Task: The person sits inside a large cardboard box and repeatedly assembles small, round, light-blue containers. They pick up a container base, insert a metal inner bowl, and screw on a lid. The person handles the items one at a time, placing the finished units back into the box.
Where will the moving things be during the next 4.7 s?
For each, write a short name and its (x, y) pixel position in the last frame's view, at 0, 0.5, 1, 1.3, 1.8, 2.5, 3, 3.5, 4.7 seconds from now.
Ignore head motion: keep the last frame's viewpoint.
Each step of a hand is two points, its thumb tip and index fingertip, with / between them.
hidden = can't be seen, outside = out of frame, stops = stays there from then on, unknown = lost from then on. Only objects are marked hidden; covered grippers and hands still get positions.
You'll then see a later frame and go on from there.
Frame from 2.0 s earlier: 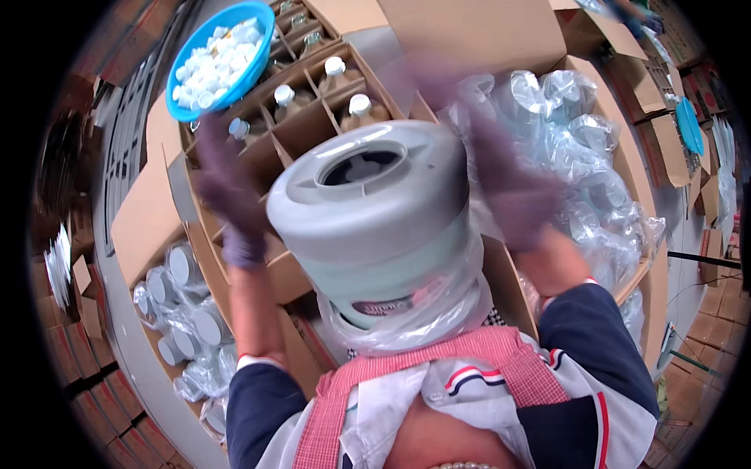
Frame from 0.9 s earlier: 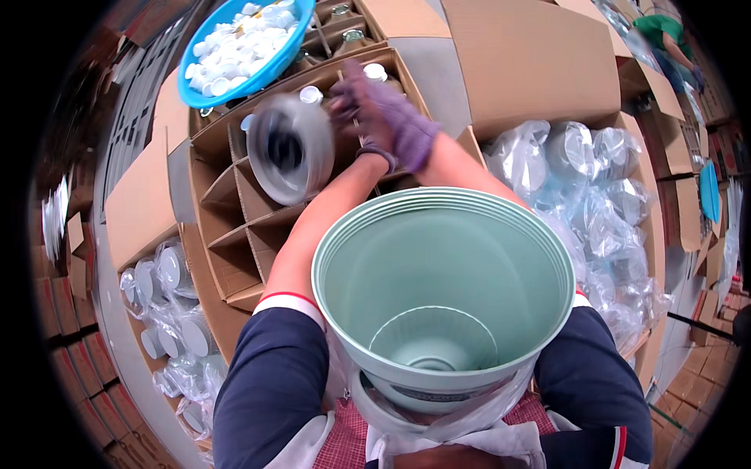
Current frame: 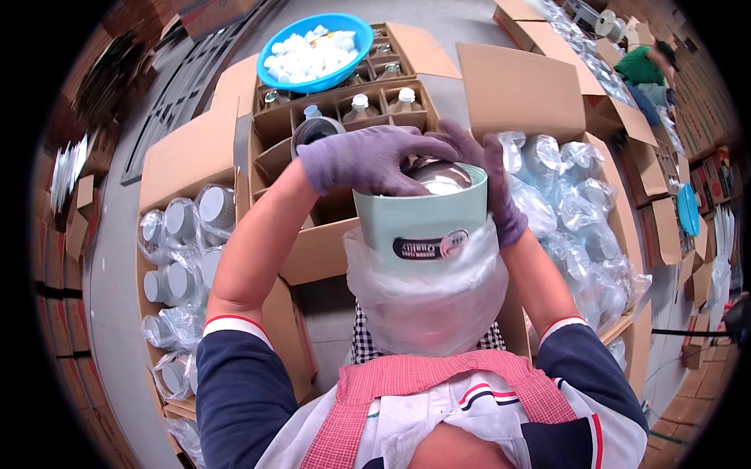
green flask shell in plastic bag: (427, 258) (433, 264) (419, 255) (421, 279) (422, 257) (422, 249) (483, 327) (468, 297) (531, 314)
grey screw-on flask cap: (317, 134) (348, 131) (430, 133) (450, 173) (428, 155) (440, 156) (566, 326) (542, 284) hidden
silvered glass flask liner: (437, 181) (429, 211) hidden hidden hidden hidden hidden hidden hidden
left hand: (430, 188)/(443, 148) (366, 152)/(364, 133) (389, 167)/(414, 127) (421, 194)/(424, 166) (379, 128)/(389, 122) (393, 126)/(414, 130) (545, 305)/(562, 283) (400, 250)/(423, 253) (547, 299)/(571, 275)
right hand: (502, 129)/(443, 122) (364, 120)/(373, 112) (500, 97)/(448, 120) (497, 137)/(463, 162) (513, 115)/(446, 126) (465, 114)/(437, 131) (546, 251)/(544, 214) (531, 221)/(545, 209) (511, 313)/(514, 314)

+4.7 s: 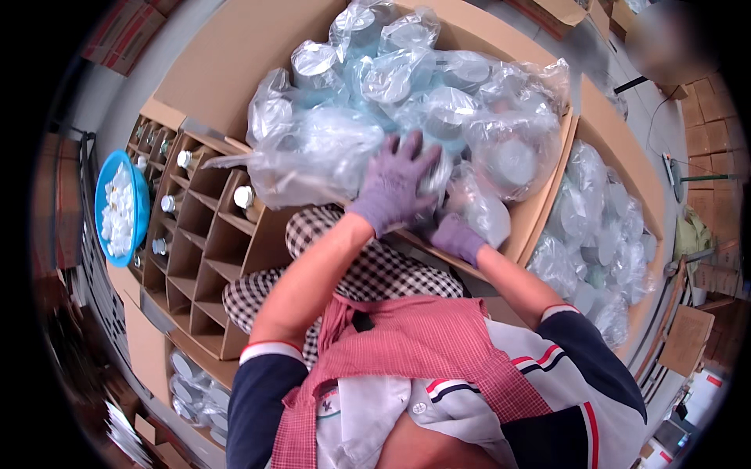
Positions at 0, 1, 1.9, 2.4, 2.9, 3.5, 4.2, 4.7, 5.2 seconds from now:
green flask shell in plastic bag: (452, 199) (420, 205) hidden hidden hidden hidden hidden hidden hidden
blue flask shell in plastic bag: hidden (262, 75) (260, 331) (242, 305) (246, 279) (246, 279) (246, 279) (246, 279) (273, 310)
grey screw-on flask cap: hidden hidden (183, 297) (183, 265) (173, 179) (208, 202) (149, 259) (126, 228) (159, 295)
silvered glass flask liner: (167, 247) (167, 247) (167, 247) (167, 247) (167, 247) (116, 276) (202, 266) (203, 271) hidden
left hand: (432, 195)/(436, 147) (254, 180)/(267, 160) (147, 351)/(153, 306) (129, 307)/(123, 265) (123, 233)/(124, 217) (119, 280)/(93, 265) (198, 295)/(182, 246) (121, 265)/(102, 255) (184, 345)/(160, 293)
right hand: (420, 229)/(431, 220) (451, 217)/(478, 176) (172, 358)/(172, 330) (143, 231)/(140, 236) (155, 148)/(153, 158) (177, 181)/(189, 179) (166, 138)/(161, 152) (152, 144)/(142, 148) (149, 225)/(172, 240)

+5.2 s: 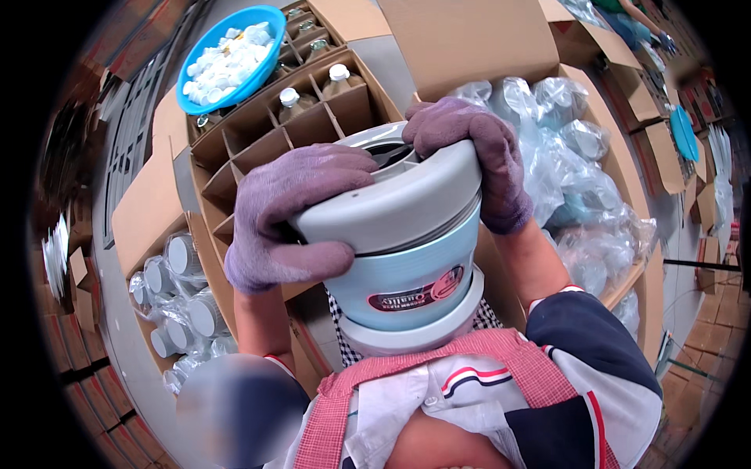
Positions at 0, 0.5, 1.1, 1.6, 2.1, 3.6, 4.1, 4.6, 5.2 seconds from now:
blue flask shell in plastic bag: (408, 281) (399, 297) (398, 309) (386, 263) (433, 308) (458, 244) (601, 452) (574, 443) (579, 431)
grey screw-on flask cap: (390, 188) (385, 210) (388, 229) (359, 186) hidden hidden hidden hidden hidden
green flask shell in plastic bag: hidden hidden hidden hidden hidden hidden (607, 355) (586, 319) (629, 341)
left hand: (347, 265)/(364, 180) (265, 170)/(344, 161) (290, 218)/(351, 208) (238, 188)/(278, 154) (591, 405)/(582, 376) (293, 141)/(339, 126) (535, 408)/(550, 402) (571, 345)/(570, 344) (621, 356)/(629, 353)
right hand: (500, 130)/(435, 149) (483, 147)/(445, 176) (515, 178)/(451, 208) (495, 122)/(385, 130) (556, 314)/(541, 262) (500, 306)/(510, 286) (602, 430)/(609, 435) (590, 431)/(589, 435) (586, 416)/(592, 424)

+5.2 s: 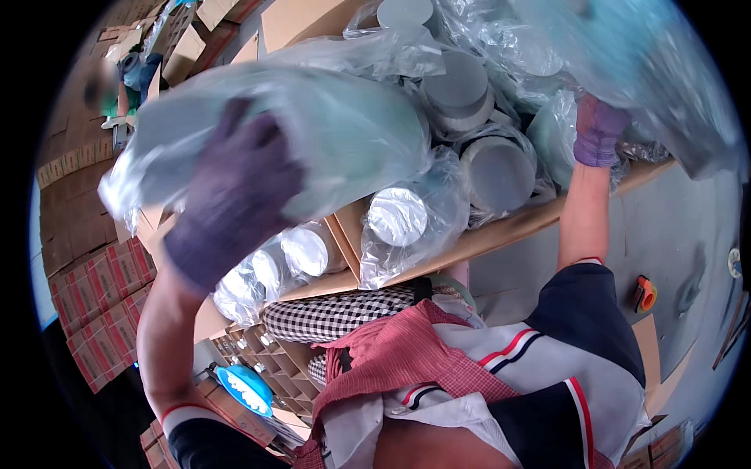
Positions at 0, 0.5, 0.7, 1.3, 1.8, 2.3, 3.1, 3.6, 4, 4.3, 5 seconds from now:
blue flask shell in plastic bag: (634, 70) (408, 95) (377, 115) hidden hidden hidden hidden hidden hidden hidden hidden
green flask shell in plastic bag: (299, 141) (220, 331) (226, 340) (274, 357) (282, 373) (275, 376) (272, 352) (272, 352) (272, 352) (272, 352) (265, 389)
grey screw-on flask cap: hidden hidden hidden (211, 411) (232, 403) (223, 404) (223, 373) (244, 381) (244, 381) (244, 381) (230, 400)
silvered glass flask liner: (259, 362) (259, 362) (259, 362) (259, 362) (259, 362) (259, 362) (243, 374) (232, 383) (218, 415) (243, 397) hidden
left hand: (288, 211)/(286, 180) (197, 411)/(189, 394) (229, 415)/(224, 403) (334, 396)/(331, 374) (237, 406)/(229, 388) (228, 404)/(219, 390) (209, 386)/(206, 372) (234, 373)/(225, 376) (208, 428)/(200, 417) (254, 393)/(237, 373) (245, 417)/(225, 400)
right hand: (589, 73)/(612, 59) (457, 118)/(466, 88) (370, 120)/(372, 83) (205, 374)/(214, 362) (221, 373)/(236, 374) (203, 384)/(218, 375) (220, 343)/(227, 346) (237, 343)/(238, 329) (206, 380)/(210, 371) (205, 374)/(217, 368) (200, 373)/(225, 380)

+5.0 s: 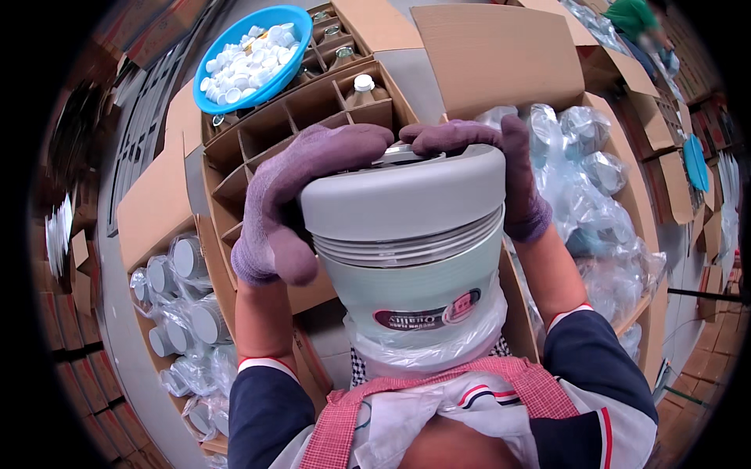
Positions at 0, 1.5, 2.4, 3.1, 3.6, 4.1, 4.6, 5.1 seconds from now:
green flask shell in plastic bag: (417, 291) (461, 440) (374, 291) (585, 267) (580, 257) (580, 257) (580, 257) hidden
grey screw-on flask cap: (402, 190) outside (262, 228) hidden hidden hidden hidden hidden
blue flask shell in plastic bag: hidden hidden hidden (580, 201) (580, 201) (523, 192) (690, 211) (480, 327)
left hand: (340, 262)/(359, 127) (539, 468)/(550, 450) (218, 209)/(228, 193) (636, 280)/(651, 254) (577, 141)/(575, 147) (558, 226)/(552, 211) (654, 185)/(648, 175) (355, 256)/(347, 195)
right hand: (515, 107)/(419, 139) (581, 373)/(535, 364) (481, 308)/(470, 289) (555, 285)/(554, 285) (579, 269)/(596, 250) (571, 280)/(593, 256) (581, 273)/(600, 256) (596, 137)/(541, 113)

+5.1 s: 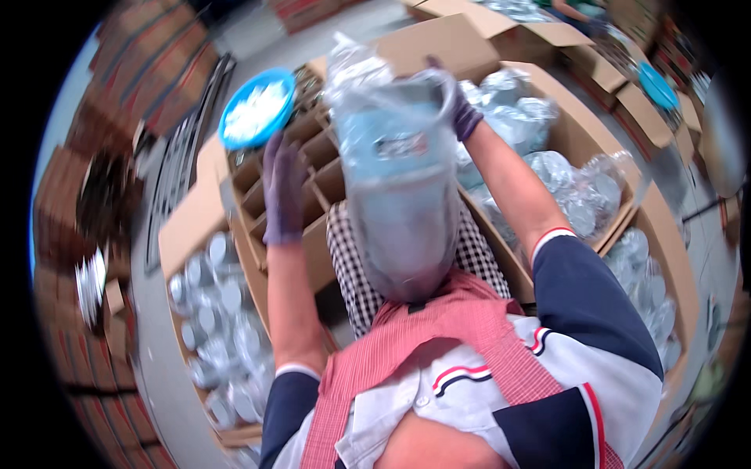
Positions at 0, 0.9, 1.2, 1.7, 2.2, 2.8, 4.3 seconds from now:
blue flask shell in plastic bag: (401, 193) (367, 206) (374, 190) (372, 189) (383, 240) (387, 236) (387, 236)
grey screw-on flask cap: (393, 100) (330, 119) (317, 105) (316, 103) (331, 131) (330, 103) (325, 154)
left hand: (309, 157)/(306, 140) (309, 131)/(331, 104) (280, 113)/(286, 95) (273, 95)/(294, 87) (304, 129)/(311, 124) (288, 84)/(308, 75) (294, 152)/(289, 149)
right hand: (424, 61)/(400, 72) (359, 90)/(342, 117) (365, 69)/(344, 97) (350, 68)/(332, 104) (351, 100)/(337, 108) (360, 72)/(333, 96) (353, 120)/(348, 131)

